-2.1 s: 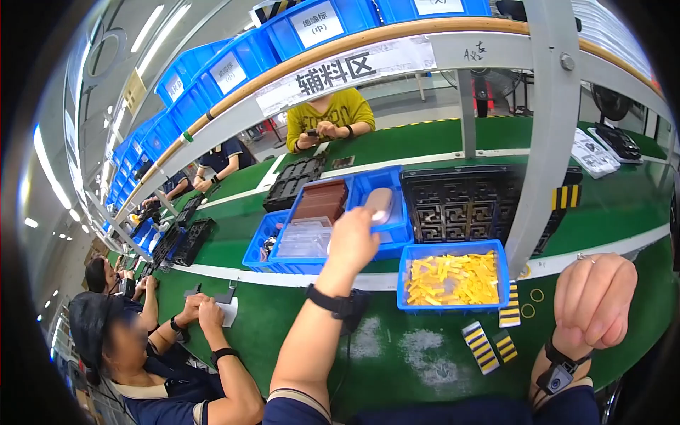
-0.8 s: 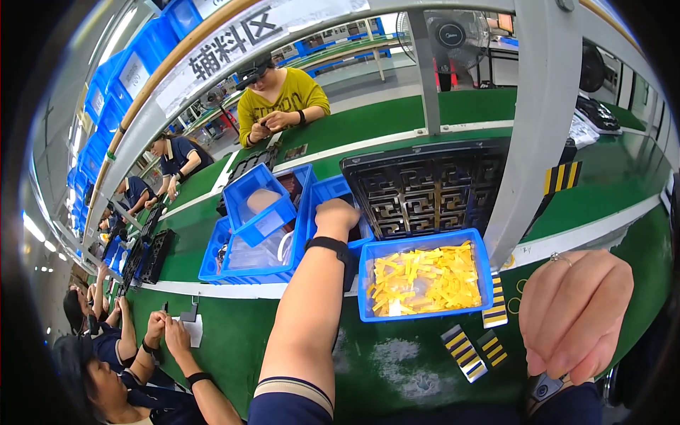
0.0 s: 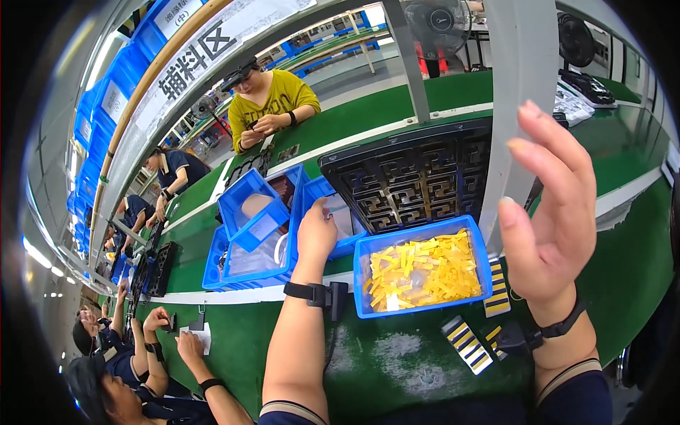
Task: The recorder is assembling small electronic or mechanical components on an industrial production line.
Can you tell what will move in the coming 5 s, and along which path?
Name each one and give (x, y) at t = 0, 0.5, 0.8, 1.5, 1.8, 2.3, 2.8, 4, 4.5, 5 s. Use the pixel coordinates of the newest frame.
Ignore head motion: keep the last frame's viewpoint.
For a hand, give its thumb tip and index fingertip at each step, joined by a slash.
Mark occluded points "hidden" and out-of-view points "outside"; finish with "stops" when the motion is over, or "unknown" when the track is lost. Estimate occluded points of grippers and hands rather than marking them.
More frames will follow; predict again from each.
right hand: (515, 202)/(517, 145) (501, 171)/(497, 124) (497, 171)/(477, 140) (496, 176)/(469, 160) (495, 176)/(471, 158) (495, 177)/(471, 159) (493, 175)/(471, 158) (495, 178)/(471, 162) stops

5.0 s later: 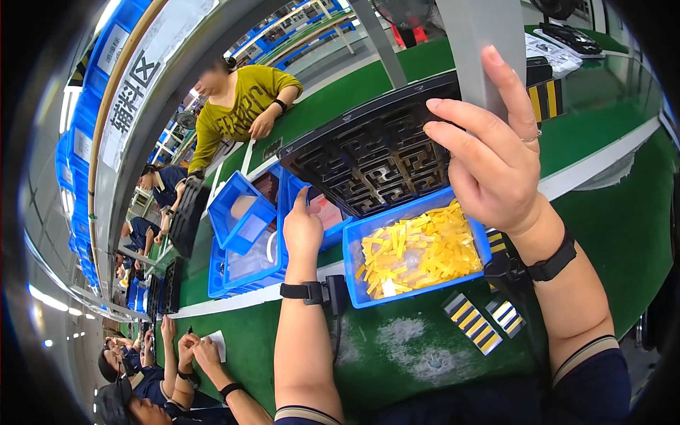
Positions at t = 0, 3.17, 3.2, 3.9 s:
left hand: (309, 216)/(304, 189) (305, 219)/(300, 192) (302, 218)/(296, 191) (245, 227)/(238, 221)

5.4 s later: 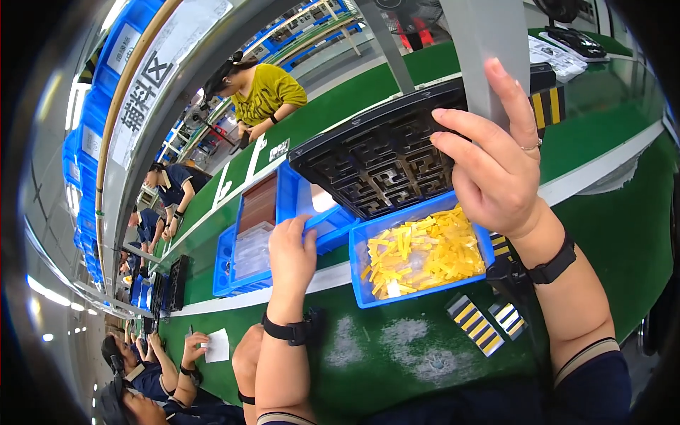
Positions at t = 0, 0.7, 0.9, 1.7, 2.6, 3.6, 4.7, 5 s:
left hand: (312, 235)/(305, 217) (348, 258)/(322, 223) (356, 259)/(328, 223) (288, 248)/(278, 236) (289, 251)/(279, 243) (291, 251)/(281, 243) (301, 241)/(288, 232) (298, 244)/(288, 236)

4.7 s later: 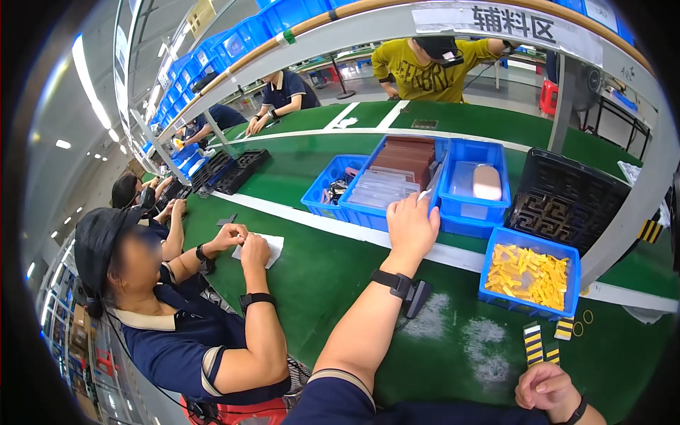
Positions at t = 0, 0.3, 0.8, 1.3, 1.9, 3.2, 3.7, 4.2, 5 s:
right hand: (543, 386)/(528, 387) (533, 396)/(517, 395) (523, 406)/(511, 403) (515, 408)/(505, 405) (510, 412)/(502, 410) stops

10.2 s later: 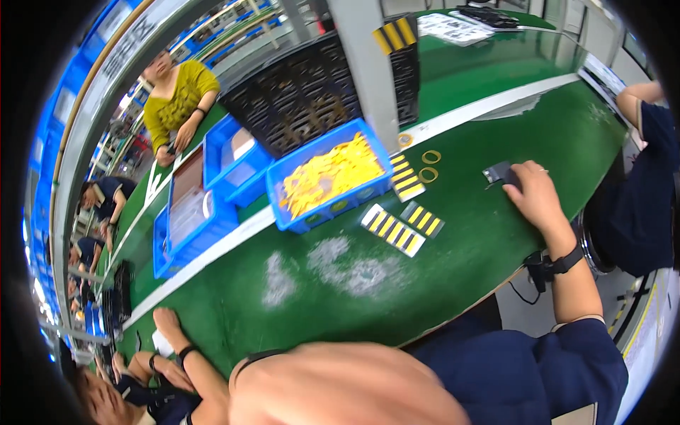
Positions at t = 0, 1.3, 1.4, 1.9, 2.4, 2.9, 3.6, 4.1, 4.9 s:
black L-shaped component: (503, 175) (366, 290) (371, 303) (374, 307) (373, 307) (373, 307) (373, 307) (373, 307) (383, 300)
yellow and black striped adhesive sheet: (392, 231) (392, 231) (392, 231) (397, 229) (397, 228) (397, 228) (335, 217) (364, 209) (361, 236)
left hand: outside (353, 271)/(358, 268) (365, 283)/(367, 279) (362, 283)/(357, 278) (356, 269)/(352, 264) (352, 265)/(349, 258) (335, 248)/(328, 235) (322, 257)/(318, 253) (392, 314)/(367, 287)
right hand: (514, 188)/(519, 171) (402, 226)/(412, 219) (404, 230)/(416, 218) (409, 222)/(421, 219) (410, 222)/(421, 221) (416, 216)/(420, 216) (349, 219)/(349, 218) (352, 226)/(349, 221) (357, 240)/(350, 234)

